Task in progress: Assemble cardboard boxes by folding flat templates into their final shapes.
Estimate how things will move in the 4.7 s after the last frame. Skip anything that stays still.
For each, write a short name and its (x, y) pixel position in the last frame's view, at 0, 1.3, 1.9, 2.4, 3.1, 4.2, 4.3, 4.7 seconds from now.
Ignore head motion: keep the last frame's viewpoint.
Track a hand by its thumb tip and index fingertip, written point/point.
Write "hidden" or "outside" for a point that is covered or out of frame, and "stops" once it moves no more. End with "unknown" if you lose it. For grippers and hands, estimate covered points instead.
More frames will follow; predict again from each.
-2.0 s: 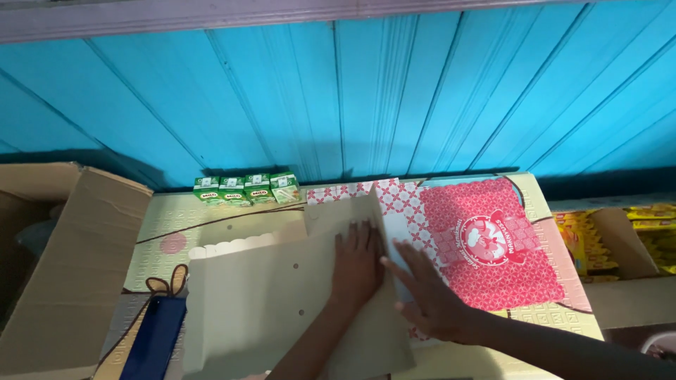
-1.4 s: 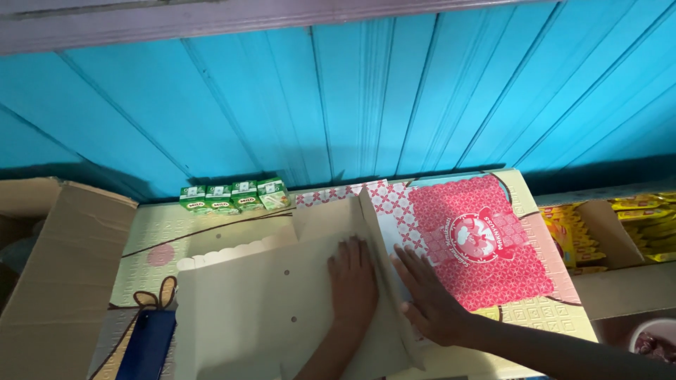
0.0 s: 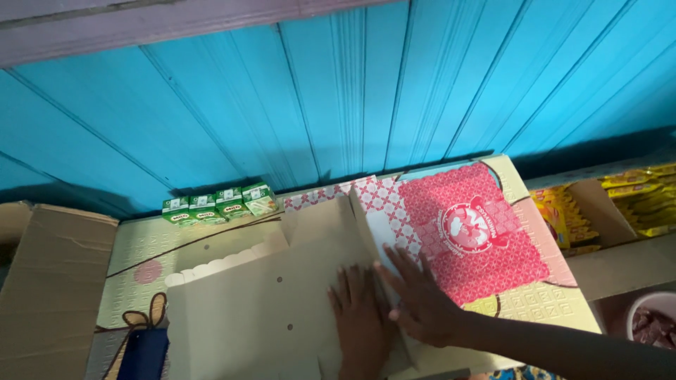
left hand: (388, 301)/(367, 269) (386, 316)/(370, 282) (386, 339)/(381, 294) (386, 327)/(371, 291) (390, 332)/(372, 291) (370, 330)/(356, 295) stops
right hand: (387, 312)/(376, 266) (374, 320)/(361, 271) (362, 326)/(348, 276) (377, 321)/(361, 274) (386, 322)/(366, 273) (392, 342)/(381, 307) (391, 329)/(379, 301) (378, 296)/(379, 294)

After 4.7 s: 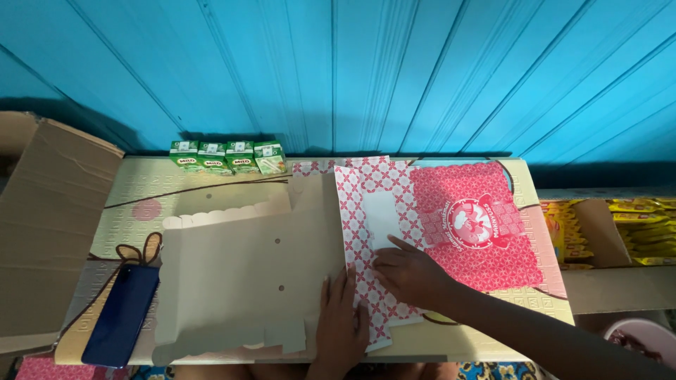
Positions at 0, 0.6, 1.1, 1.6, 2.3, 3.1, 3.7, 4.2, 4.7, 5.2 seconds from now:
left hand: (361, 305)/(354, 269) (363, 303)/(354, 268) (362, 302)/(353, 268) (362, 304)/(353, 269) (363, 302)/(352, 267) (380, 317)/(378, 270) (377, 307)/(374, 267) (376, 307)/(369, 269) stops
right hand: (374, 273)/(375, 271) (374, 258)/(371, 256) (371, 247)/(365, 242) (368, 231)/(363, 226) (369, 211)/(359, 205) (368, 212)/(362, 189) (375, 327)/(383, 264) (406, 325)/(405, 269) (374, 356)/(356, 296) (379, 369)/(359, 304)

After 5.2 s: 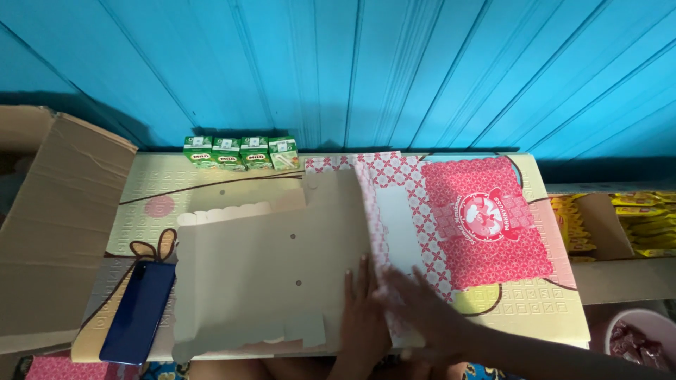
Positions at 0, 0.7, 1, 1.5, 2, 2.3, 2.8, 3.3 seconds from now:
left hand: (393, 303)/(389, 264) (392, 311)/(391, 268) (393, 305)/(389, 264) (403, 314)/(395, 269) (396, 299)/(388, 261) (414, 313)/(398, 271) (397, 299)/(387, 261) (395, 302)/(387, 263)
right hand: (401, 357)/(378, 295) (408, 362)/(388, 299) (415, 357)/(402, 298) (395, 360)/(374, 300) (433, 355)/(417, 295) (392, 356)/(370, 303) (426, 352)/(404, 299) (410, 298)/(405, 297)

